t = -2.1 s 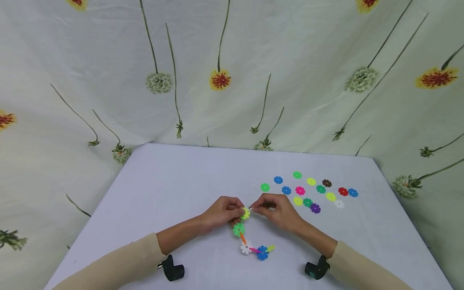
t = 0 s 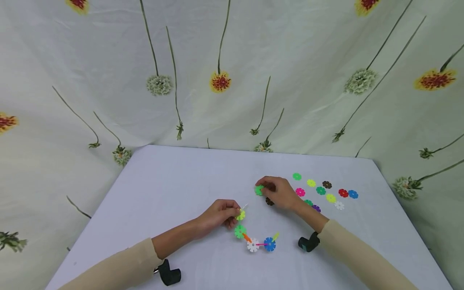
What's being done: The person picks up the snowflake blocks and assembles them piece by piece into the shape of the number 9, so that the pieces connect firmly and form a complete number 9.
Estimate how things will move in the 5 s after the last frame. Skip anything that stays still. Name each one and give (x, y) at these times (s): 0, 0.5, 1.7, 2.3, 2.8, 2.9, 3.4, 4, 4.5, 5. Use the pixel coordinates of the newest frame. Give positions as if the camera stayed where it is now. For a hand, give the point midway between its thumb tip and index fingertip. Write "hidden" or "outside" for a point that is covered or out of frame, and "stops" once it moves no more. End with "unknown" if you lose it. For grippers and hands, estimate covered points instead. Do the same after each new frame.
multicolored snowflake block chain: (246, 238) (246, 237) (247, 242) (254, 251) (250, 249) (250, 249) (251, 250) (252, 250) (254, 250) (256, 252)
white snowflake block: (245, 208) (245, 208) (246, 210) (246, 218) (240, 219) (240, 219) (240, 220) stops
light green snowflake block: (259, 190) (252, 201) (252, 205) (250, 212) (244, 211) (243, 211) (244, 212) (244, 212) (245, 214) (247, 216)
brown snowflake block: (270, 201) (270, 201) (270, 201) (270, 201) (270, 201) (270, 200) (269, 200) (255, 205) (251, 207) (252, 210)
right hand: (250, 188) (243, 197) (243, 201) (244, 205) (260, 194) (261, 198) (260, 200) (249, 204) (245, 207) (247, 211)

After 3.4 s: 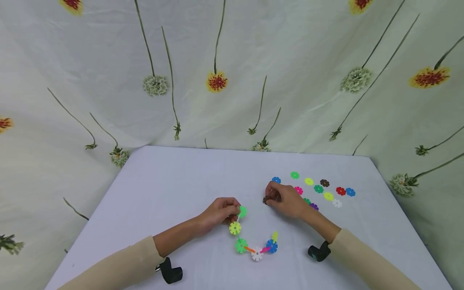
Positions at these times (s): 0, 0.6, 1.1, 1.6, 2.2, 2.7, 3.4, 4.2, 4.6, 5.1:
multicolored snowflake block chain: (249, 250) (250, 250) (252, 249) (254, 252) (264, 253) (257, 251) (256, 250) (259, 251) (258, 251) (255, 256)
white snowflake block: (239, 220) (238, 220) (239, 220) (241, 223) (245, 227) (238, 226) stops
brown snowflake block: (267, 199) (253, 205) (249, 207) (250, 210) (252, 212) (244, 210) (243, 211) (247, 211) stops
blue snowflake block: (276, 180) (276, 180) (276, 180) (276, 180) (276, 180) (276, 180) (276, 180) (267, 194) (255, 205) (254, 209)
right hand: (258, 199) (247, 203) (242, 207) (245, 211) (246, 210) (265, 189) (266, 180) (258, 191) (247, 201) (245, 206)

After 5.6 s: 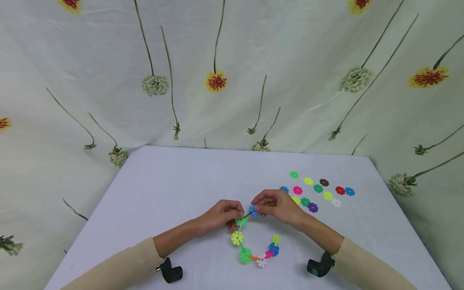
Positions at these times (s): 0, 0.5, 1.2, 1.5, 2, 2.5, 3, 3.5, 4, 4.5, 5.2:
multicolored snowflake block chain: (254, 258) (267, 260) (262, 258) (263, 258) (263, 258) (264, 259) (265, 260) (267, 261) (266, 264) (274, 263) (269, 259)
white snowflake block: (239, 230) (244, 239) (238, 239) (238, 239) (238, 239) (239, 240) (239, 241) (241, 241) (242, 242) (247, 247) (241, 245)
light green snowflake block: (242, 222) (243, 229) (236, 229) (237, 229) (236, 229) (237, 230) (238, 231) (239, 232) (242, 232) (244, 237) (238, 236)
brown snowflake block: (246, 215) (247, 221) (240, 221) (240, 221) (240, 221) (242, 222) (242, 223) (244, 224) (247, 224) (246, 230) (239, 229)
blue snowflake block: (254, 210) (253, 214) (245, 214) (246, 213) (246, 214) (247, 214) (248, 215) (249, 216) (253, 217) (251, 222) (244, 220)
blue snowflake block: (284, 189) (284, 189) (284, 189) (283, 190) (280, 191) (267, 199) (257, 211) (255, 212) (257, 215) (258, 216) (250, 214)
right hand: (244, 205) (247, 205) (275, 191) (274, 190) (269, 191) (258, 198) (249, 210) (248, 214) (250, 216) (251, 214) (287, 201)

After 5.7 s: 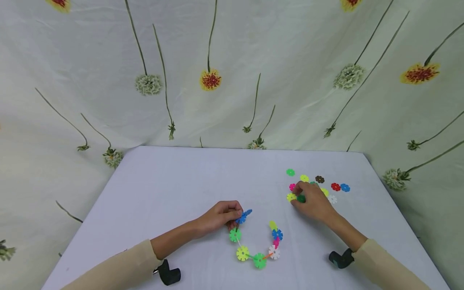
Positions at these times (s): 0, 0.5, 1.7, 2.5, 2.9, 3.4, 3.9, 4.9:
white snowflake block: (239, 245) (238, 245) (237, 248) (242, 250) (247, 257) (242, 256) (240, 256) (236, 255)
light green snowflake block: (235, 235) (235, 235) (234, 238) (238, 241) (243, 249) (236, 248) (235, 248) (231, 247)
brown snowflake block: (237, 228) (237, 228) (237, 230) (240, 232) (243, 239) (235, 239) (235, 239) (231, 237)
blue snowflake block: (241, 219) (241, 219) (241, 221) (242, 222) (243, 229) (235, 228) (234, 228) (231, 227)
yellow snowflake block: (291, 197) (287, 198) (253, 212) (254, 210) (255, 216) (245, 213) stops
dark green snowflake block: (302, 198) (302, 198) (302, 198) (302, 198) (302, 198) (301, 198) (301, 198) (277, 200)
left hand: (232, 217) (232, 217) (233, 219) (239, 215) (244, 215) (233, 214) stops
right hand: (283, 198) (278, 198) (245, 209) (248, 206) (250, 209) (284, 194) (293, 200) (271, 200)

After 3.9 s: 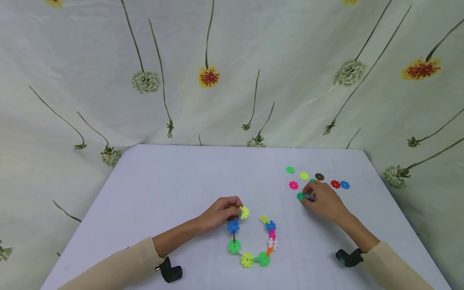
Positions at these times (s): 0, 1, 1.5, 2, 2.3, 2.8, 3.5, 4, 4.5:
multicolored snowflake block chain: (269, 252) (266, 254) (267, 254) (270, 256) (274, 255) (279, 248) (275, 249) stops
white snowflake block: (240, 255) (236, 254) (238, 254) (241, 257) (246, 261) (254, 260) (249, 259) stops
light green snowflake block: (234, 246) (230, 246) (232, 246) (234, 249) (239, 253) (246, 255) (241, 253) stops
brown snowflake block: (234, 238) (230, 236) (232, 237) (234, 239) (238, 243) (243, 246) (238, 243) stops
blue snowflake block: (233, 226) (230, 226) (232, 226) (233, 228) (236, 232) (240, 236) (235, 233) stops
dark green snowflake block: (301, 196) (277, 199) (258, 209) (250, 211) stops
purple snowflake block: (309, 203) (309, 203) (309, 203) (309, 203) (309, 203) (309, 203) (309, 201) (308, 202) (281, 206)
right hand: (293, 198) (270, 198) (252, 208) (244, 211) (244, 214) (253, 207) (300, 203) (298, 201) (273, 203)

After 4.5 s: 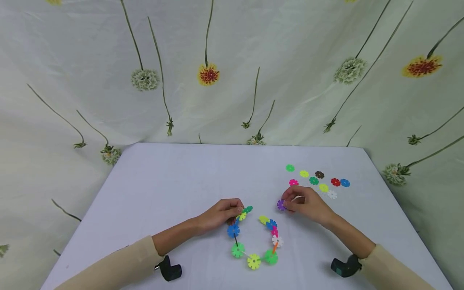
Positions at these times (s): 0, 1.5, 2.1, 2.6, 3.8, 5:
multicolored snowflake block chain: (275, 249) (267, 257) (269, 257) (270, 255) (270, 251) (275, 244)
brown snowflake block: (236, 241) (231, 240) (232, 247) (231, 249) (230, 249) (236, 248)
blue snowflake block: (233, 230) (231, 230) (230, 236) (228, 238) (227, 240) (232, 238)
yellow snowflake block: (242, 216) (242, 217) (239, 222) stops
dark green snowflake block: (248, 209) (248, 213) (245, 215) stops
purple snowflake block: (281, 205) (255, 212) (253, 214) (250, 213) (249, 214) (252, 212)
right hand: (274, 201) (248, 209) (246, 210) (250, 224) (250, 221) (250, 214)

